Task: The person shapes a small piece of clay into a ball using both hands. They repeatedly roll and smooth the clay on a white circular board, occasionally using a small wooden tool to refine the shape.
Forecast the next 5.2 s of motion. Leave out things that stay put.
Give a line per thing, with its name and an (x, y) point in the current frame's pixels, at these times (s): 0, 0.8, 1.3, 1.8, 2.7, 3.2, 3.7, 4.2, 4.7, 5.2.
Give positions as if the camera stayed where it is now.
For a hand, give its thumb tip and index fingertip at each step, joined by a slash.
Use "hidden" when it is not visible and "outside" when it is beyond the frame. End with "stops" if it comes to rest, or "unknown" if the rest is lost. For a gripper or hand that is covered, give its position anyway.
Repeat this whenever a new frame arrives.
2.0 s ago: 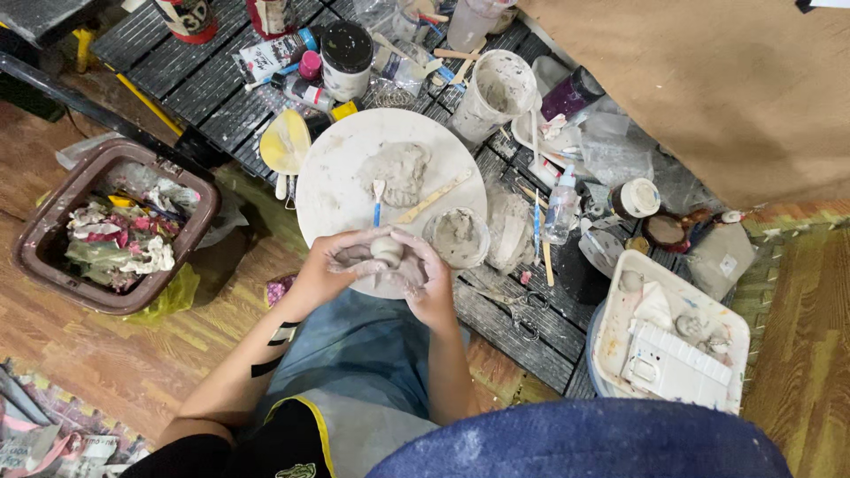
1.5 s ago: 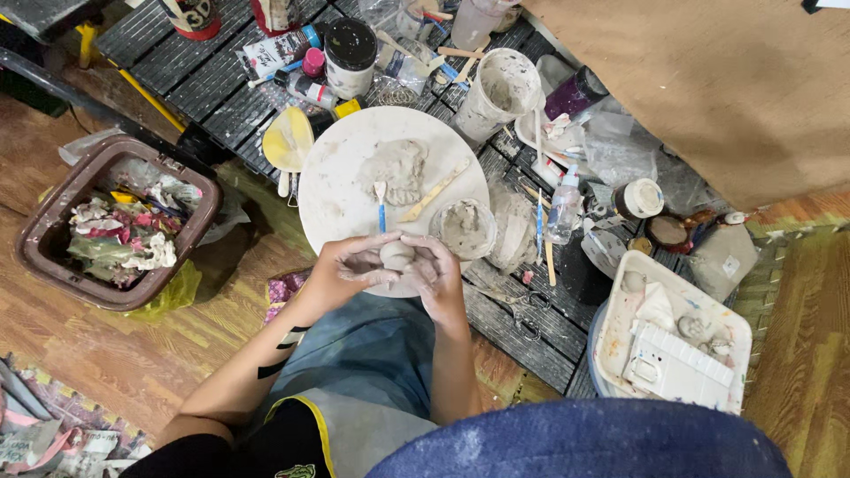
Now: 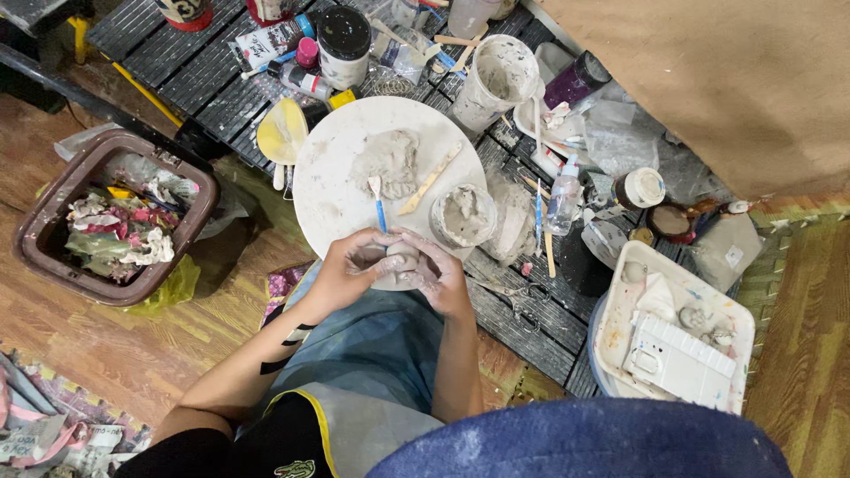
small gray clay ball: (401, 255) (403, 258) (403, 254) (408, 261) (406, 252) (415, 251) (413, 251) (416, 253) (414, 252) (415, 244)
left hand: (394, 266)/(393, 243) (402, 271)/(395, 248) (405, 292)/(402, 237) (397, 283)/(412, 252) (403, 277)/(416, 228) (410, 275)/(418, 228) (409, 274)/(418, 229) (404, 274)/(420, 238) (407, 275)/(417, 230) (411, 264)/(417, 227)
right hand: (412, 279)/(405, 236) (404, 279)/(407, 240) (416, 264)/(413, 237) (425, 272)/(420, 245) (415, 261)/(421, 236) (421, 266)/(445, 249) (419, 267)/(451, 246) (418, 267)/(442, 239) (418, 266)/(433, 244) (419, 261)/(424, 240)

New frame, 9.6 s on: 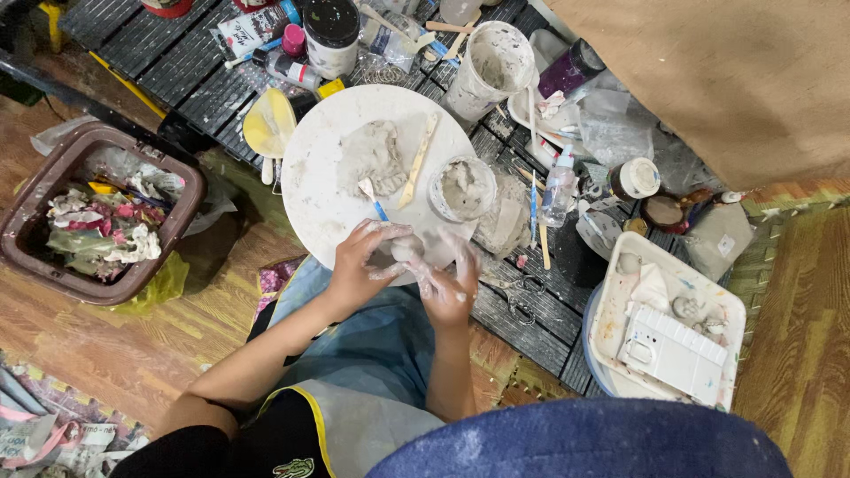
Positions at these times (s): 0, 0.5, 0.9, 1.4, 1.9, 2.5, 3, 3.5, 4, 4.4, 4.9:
small gray clay ball: (406, 248) (414, 252) (414, 256) (412, 252) (414, 251) (413, 249) (419, 251) (419, 253) (426, 250) (418, 242) (427, 267)
left hand: (407, 266)/(405, 231) (417, 276)/(412, 229) (410, 274)/(417, 229) (408, 271)/(416, 233) (409, 268)/(416, 231) (406, 270)/(414, 231) (409, 272)/(417, 232) (409, 269)/(413, 234) (408, 272)/(414, 233) (410, 261)/(420, 220) (422, 288)/(437, 246)
right hand: (407, 263)/(417, 250) (420, 261)/(427, 239) (419, 265)/(433, 243) (420, 264)/(423, 242) (413, 264)/(424, 250) (420, 268)/(426, 258) (424, 265)/(433, 241) (419, 266)/(432, 238) (431, 266)/(440, 238) (417, 259)/(435, 235) (470, 218)/(423, 207)

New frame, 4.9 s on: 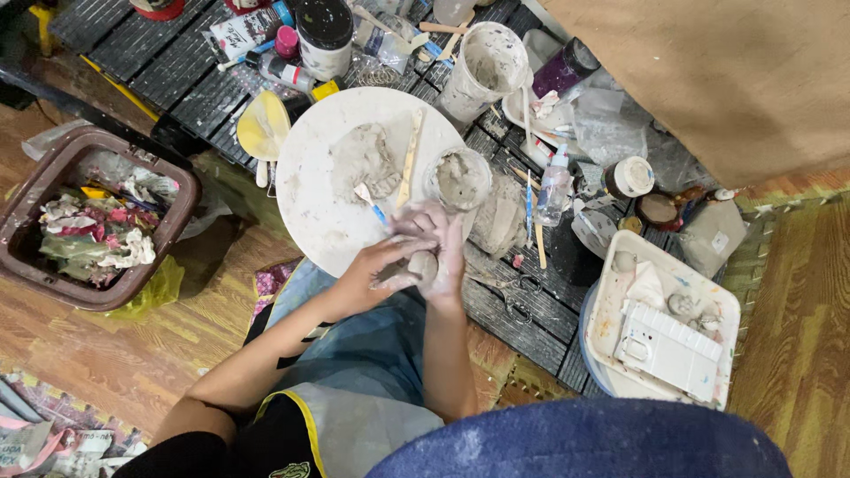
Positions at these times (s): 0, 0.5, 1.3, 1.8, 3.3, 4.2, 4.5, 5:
small gray clay ball: (422, 266) (417, 266) (415, 251) (381, 262) (377, 245) stops
left hand: (418, 287)/(432, 245) (411, 289)/(416, 263) (412, 280)/(411, 238) (370, 292)/(357, 225) (375, 264)/(376, 223) (378, 269)/(389, 238) (375, 266)/(374, 228) (372, 267)/(375, 231)
right hand: (464, 216)/(417, 206) (445, 233)/(411, 256) (394, 248)/(401, 211) (365, 245)/(377, 190) (386, 258)/(393, 230) (395, 259)/(398, 243) (396, 263)/(396, 238) (393, 259)/(390, 241)

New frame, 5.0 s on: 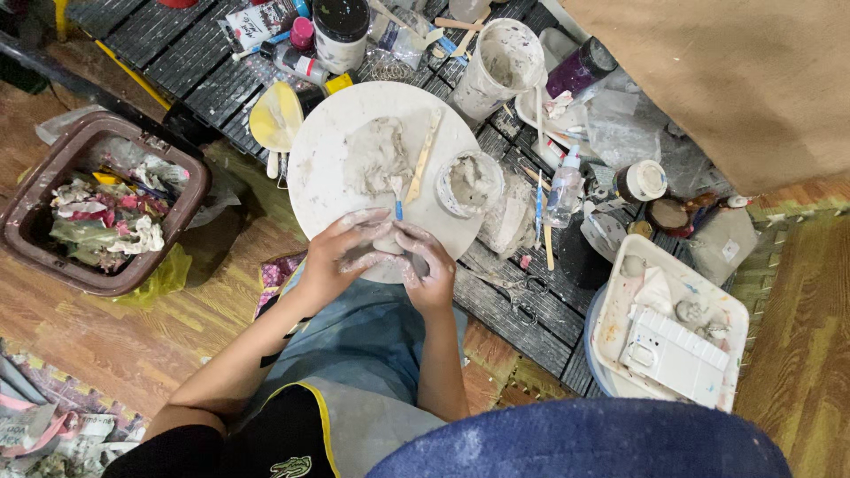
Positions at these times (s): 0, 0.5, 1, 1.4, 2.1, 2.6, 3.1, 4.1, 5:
small gray clay ball: (389, 239) (389, 239) (395, 241) (396, 242) (399, 241) (403, 236) (402, 238) (384, 238) (371, 255)
left hand: (381, 261)/(386, 225) (383, 259)/(383, 224) (383, 257)/(388, 227) (387, 261)/(391, 222) (386, 261)/(399, 235) (393, 259)/(397, 211) (392, 258)/(402, 220) (397, 261)/(395, 210) (327, 194)/(375, 171)
right hand: (402, 255)/(401, 236) (400, 253)/(397, 236) (401, 254)/(397, 242) (407, 256)/(409, 233) (402, 252)/(415, 236) (407, 250)/(422, 227) (407, 252)/(421, 237) (390, 252)/(399, 223) (342, 271)/(362, 196)

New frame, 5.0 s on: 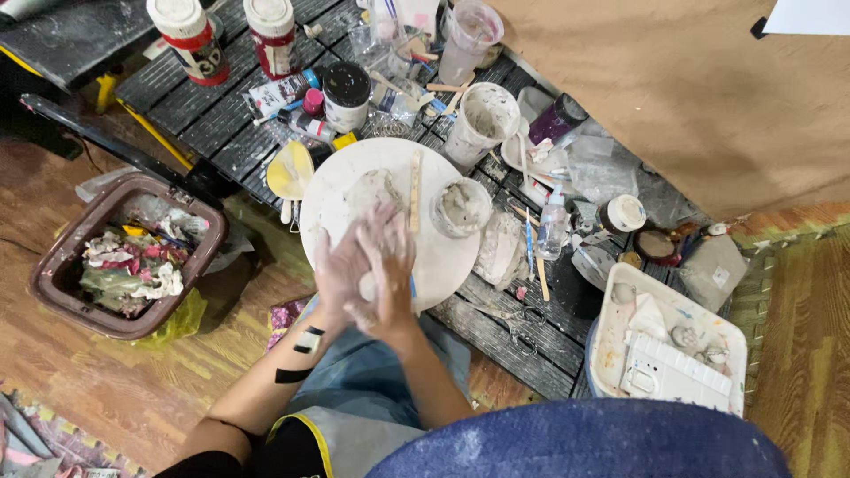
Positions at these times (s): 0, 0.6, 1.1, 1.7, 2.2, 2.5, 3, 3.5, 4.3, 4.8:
small gray clay ball: (371, 285) (372, 279) (373, 274) (349, 239) (364, 238) (365, 241) (364, 247) (382, 253) (390, 260) (391, 261)
left hand: (331, 232)/(374, 211) (358, 245)/(402, 220) (336, 246)/(378, 212) (371, 249)/(351, 202) (374, 251)/(341, 203) (362, 256)/(363, 223) (363, 261)/(368, 233) (383, 263)/(390, 239) (388, 275)/(401, 243) (394, 275)/(399, 243)
right hand: (344, 298)/(362, 232) (318, 307)/(331, 252) (350, 284)/(369, 212) (396, 228)/(420, 185) (380, 252)/(399, 212) (366, 253)/(379, 216) (380, 256)/(377, 232) (404, 256)/(397, 237) (405, 270)/(405, 246) (422, 266)/(414, 245)

